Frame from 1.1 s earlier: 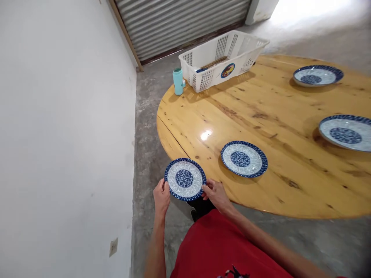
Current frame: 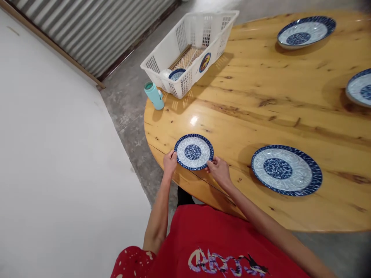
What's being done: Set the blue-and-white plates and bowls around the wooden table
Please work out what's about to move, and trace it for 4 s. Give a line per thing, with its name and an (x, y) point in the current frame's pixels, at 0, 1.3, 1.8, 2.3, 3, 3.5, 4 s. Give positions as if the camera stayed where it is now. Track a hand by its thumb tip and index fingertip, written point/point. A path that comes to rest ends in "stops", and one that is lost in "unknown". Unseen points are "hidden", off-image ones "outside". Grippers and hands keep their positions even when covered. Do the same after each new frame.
blue-and-white plate: (194, 152) (184, 133) (185, 134) (182, 138) stops
left hand: (176, 153)/(175, 159) (171, 132)/(169, 137) (172, 134)/(167, 138) (169, 137)/(164, 140) (170, 132)/(167, 135) (170, 132)/(165, 135) unknown
right hand: (207, 161)/(207, 162) (191, 147)/(189, 149) (192, 147)/(188, 150) (187, 152)/(184, 154) (186, 148)/(183, 150) (187, 148)/(183, 151) (185, 150)/(182, 153)

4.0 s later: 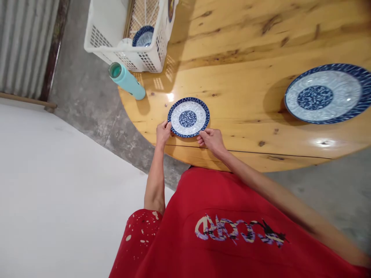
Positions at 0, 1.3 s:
right hand: (199, 132)/(198, 137) (220, 157)/(221, 161)

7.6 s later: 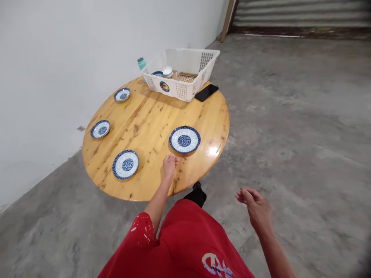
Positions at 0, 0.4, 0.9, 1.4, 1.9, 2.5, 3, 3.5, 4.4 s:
blue-and-white plate: (184, 140) (185, 139) (188, 136) (188, 138) (188, 138) (189, 139) (191, 139) (190, 138) (192, 135)
left hand: (174, 154)/(176, 157) (175, 148)/(177, 154) (179, 146)/(181, 151) (178, 147)/(183, 153) (197, 155)/(200, 160) (188, 155)/(192, 155) (188, 152)/(193, 154) (189, 152)/(193, 154) (177, 152)/(182, 157)
right hand: (241, 189)/(240, 190) (203, 138)/(204, 144) (202, 133)/(204, 137) (214, 132)/(215, 137) (229, 123)/(228, 129) (228, 123)/(228, 125) (222, 129)/(223, 132) (222, 128)/(224, 132) (226, 110)/(227, 116)

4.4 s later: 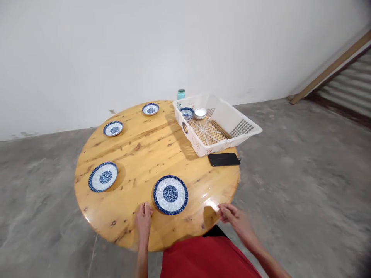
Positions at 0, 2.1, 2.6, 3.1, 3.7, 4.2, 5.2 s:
stack of blue-and-white bowls: (186, 114) (199, 106) (164, 127) (147, 152) (143, 152) (142, 150) (146, 140)
left hand: (148, 202)/(150, 209) (198, 104)/(184, 114) (164, 130)/(164, 130) (147, 155)/(147, 155) (141, 154)/(142, 155) (140, 152)/(142, 153) (142, 141)/(143, 143)

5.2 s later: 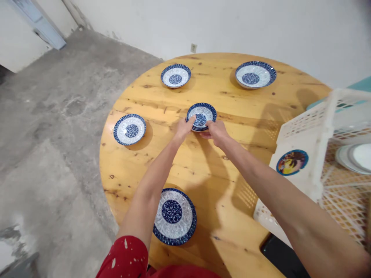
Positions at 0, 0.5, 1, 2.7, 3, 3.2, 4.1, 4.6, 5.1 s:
blue-and-white bowl: hidden (201, 114) (198, 143) (181, 210) (178, 210) stops
left hand: (194, 115)/(193, 118) (188, 112)/(189, 112) (169, 144)/(171, 149) unknown
right hand: (205, 124)/(204, 122) (215, 120)/(215, 119) unknown

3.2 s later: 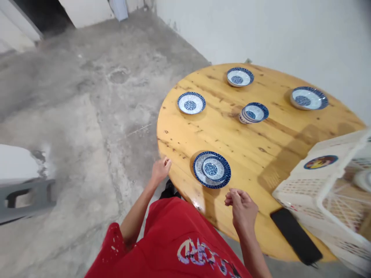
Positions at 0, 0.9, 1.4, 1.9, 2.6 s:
left hand: (170, 161)/(170, 167) (163, 178)/(164, 181) (120, 145)/(122, 149) (128, 121)/(130, 127) (161, 89)/(161, 94)
right hand: (230, 189)/(229, 195) (189, 192)/(189, 194) (141, 150)/(144, 155) (138, 127)/(139, 131) (167, 95)/(164, 101)

